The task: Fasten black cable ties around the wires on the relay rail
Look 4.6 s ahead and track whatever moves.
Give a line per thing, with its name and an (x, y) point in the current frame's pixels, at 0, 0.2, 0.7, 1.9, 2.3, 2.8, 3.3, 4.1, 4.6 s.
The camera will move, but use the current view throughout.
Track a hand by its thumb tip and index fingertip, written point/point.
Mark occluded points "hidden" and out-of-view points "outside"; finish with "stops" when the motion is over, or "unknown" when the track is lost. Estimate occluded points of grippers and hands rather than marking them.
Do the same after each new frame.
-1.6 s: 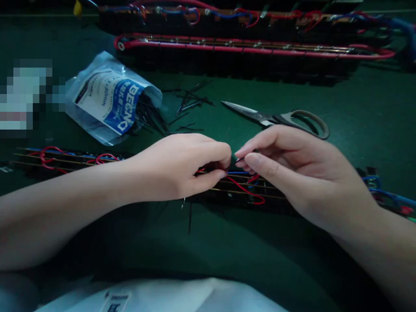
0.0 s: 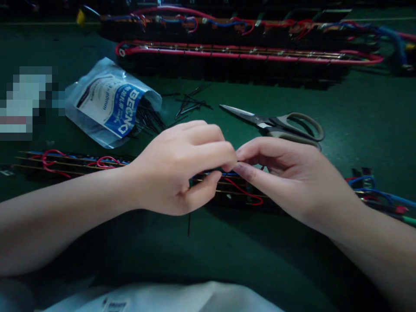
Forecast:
black cable tie: (233, 166) (231, 166) (233, 169) (226, 162) (230, 161) (236, 157) (236, 156) (236, 159) (232, 166)
left hand: (217, 169)/(224, 177) (217, 183)/(219, 189) (211, 156)/(213, 162) (233, 162)/(226, 151) (234, 165)/(227, 156) (238, 169)/(229, 158) (237, 169)/(230, 156) (238, 168)/(230, 158) (221, 162)/(226, 173)
right hand: (229, 163)/(226, 169) (228, 167)/(225, 171) (242, 154)/(247, 158) (221, 174)/(227, 158) (224, 170)/(230, 153) (232, 166)/(237, 149) (231, 163)/(237, 148) (228, 164)/(235, 148) (233, 167)/(234, 172)

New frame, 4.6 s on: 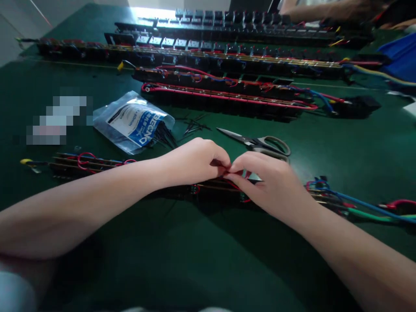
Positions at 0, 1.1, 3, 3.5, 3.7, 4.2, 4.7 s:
left hand: (219, 169)/(223, 178) (225, 176)/(230, 178) (216, 158)/(216, 160) (191, 141)/(185, 142) (197, 145)/(190, 147) (194, 156)/(191, 160) (182, 132)/(182, 134)
right hand: (229, 171)/(230, 176) (241, 168)/(237, 176) unknown

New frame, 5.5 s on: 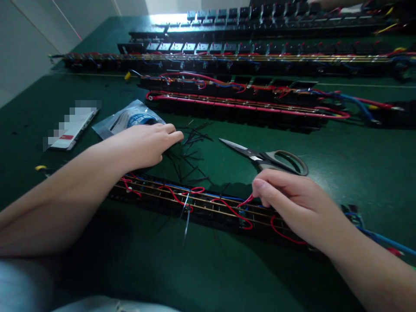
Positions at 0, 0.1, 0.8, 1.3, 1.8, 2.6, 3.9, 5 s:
black cable tie: hidden hidden hidden hidden (194, 155) (220, 180) (241, 194) (231, 202)
bunch of black cable ties: (172, 149) (173, 149) (184, 155) (190, 159) (156, 181) stops
thin red wire: (248, 200) (248, 200) (248, 200) (249, 200) (249, 200) (244, 181) hidden (226, 198)
left hand: (158, 148)/(178, 139) (159, 148)/(174, 141) (173, 155)/(179, 151) (187, 154)/(191, 155) (187, 150)/(191, 153) (211, 169)/(212, 177) (239, 207)/(235, 187) (219, 223)/(217, 204)
right hand: (252, 179)/(261, 205) (252, 178)/(261, 204) (252, 178)/(262, 203) (250, 178)/(260, 203) (251, 178)/(261, 204) (236, 170)/(238, 161) unknown

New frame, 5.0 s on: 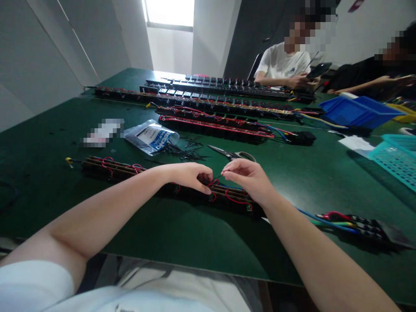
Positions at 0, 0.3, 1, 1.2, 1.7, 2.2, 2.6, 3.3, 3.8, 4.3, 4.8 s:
black cable tie: (218, 178) (219, 181) (218, 182) (216, 184) (214, 190) (213, 191) (214, 190) (216, 188) (218, 189) (214, 187) (215, 187)
left hand: (211, 192)/(208, 185) (211, 191)/(210, 184) (210, 192)/(209, 184) (209, 192)/(210, 183) (210, 193)/(210, 185) (209, 194)/(210, 186) (209, 194)/(211, 186) (209, 194)/(211, 186) (217, 192)/(216, 188) (216, 195)/(216, 190) (216, 191)/(215, 185)
right hand: (221, 170)/(217, 166) (220, 174)/(217, 170) (220, 177)/(220, 173) (217, 182)/(216, 178) (215, 196)/(212, 188) (214, 198)/(210, 190) (216, 197)/(212, 190) (216, 197)/(214, 189) (216, 200)/(216, 191) (210, 197)/(210, 189) (212, 193)/(211, 186)

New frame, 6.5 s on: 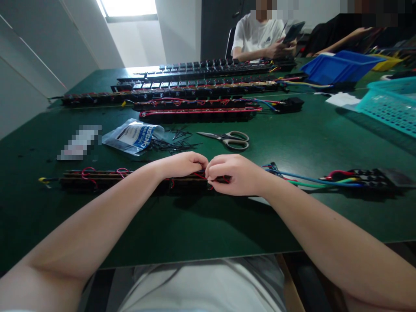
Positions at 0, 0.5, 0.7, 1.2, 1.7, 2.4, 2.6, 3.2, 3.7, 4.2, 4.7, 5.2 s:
black cable tie: (207, 175) (210, 169) (209, 171) (207, 171) (208, 167) (209, 167) (208, 167) (208, 168) (210, 168) (209, 170) (208, 166) (206, 165)
left hand: (214, 173)/(210, 171) (214, 174)/(212, 171) (214, 175)/(211, 172) (213, 169)/(209, 167) (214, 164)/(212, 160) (212, 167)/(208, 165) (212, 166)/(208, 164) (214, 167)/(207, 165) (214, 170)/(208, 166) (215, 170)/(209, 166) (213, 166)/(208, 163) (212, 165)/(208, 164)
right hand: (204, 187)/(206, 179) (206, 175)/(207, 166) (206, 177)/(206, 170) (205, 176)/(205, 169) (205, 168)/(206, 162) (204, 168)/(206, 164) (204, 168)/(206, 164) (204, 168)/(206, 164) (205, 168)/(207, 164) (204, 169)/(206, 165) (204, 165)/(206, 158) (203, 165)/(205, 160)

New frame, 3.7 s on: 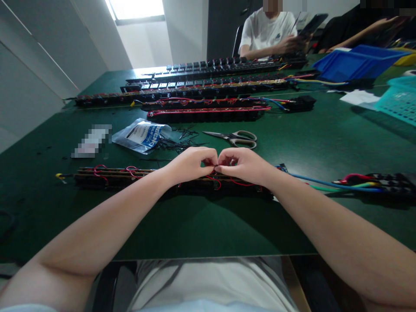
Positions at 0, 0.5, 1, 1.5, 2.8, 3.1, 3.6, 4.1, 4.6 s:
right hand: (211, 168)/(213, 164) (210, 169)/(212, 164) (210, 165)/(212, 157) (209, 165)/(211, 159) (211, 164)/(212, 157) (210, 165)/(210, 156) (216, 156)/(215, 149) (212, 166)/(212, 160) (210, 170)/(211, 163)

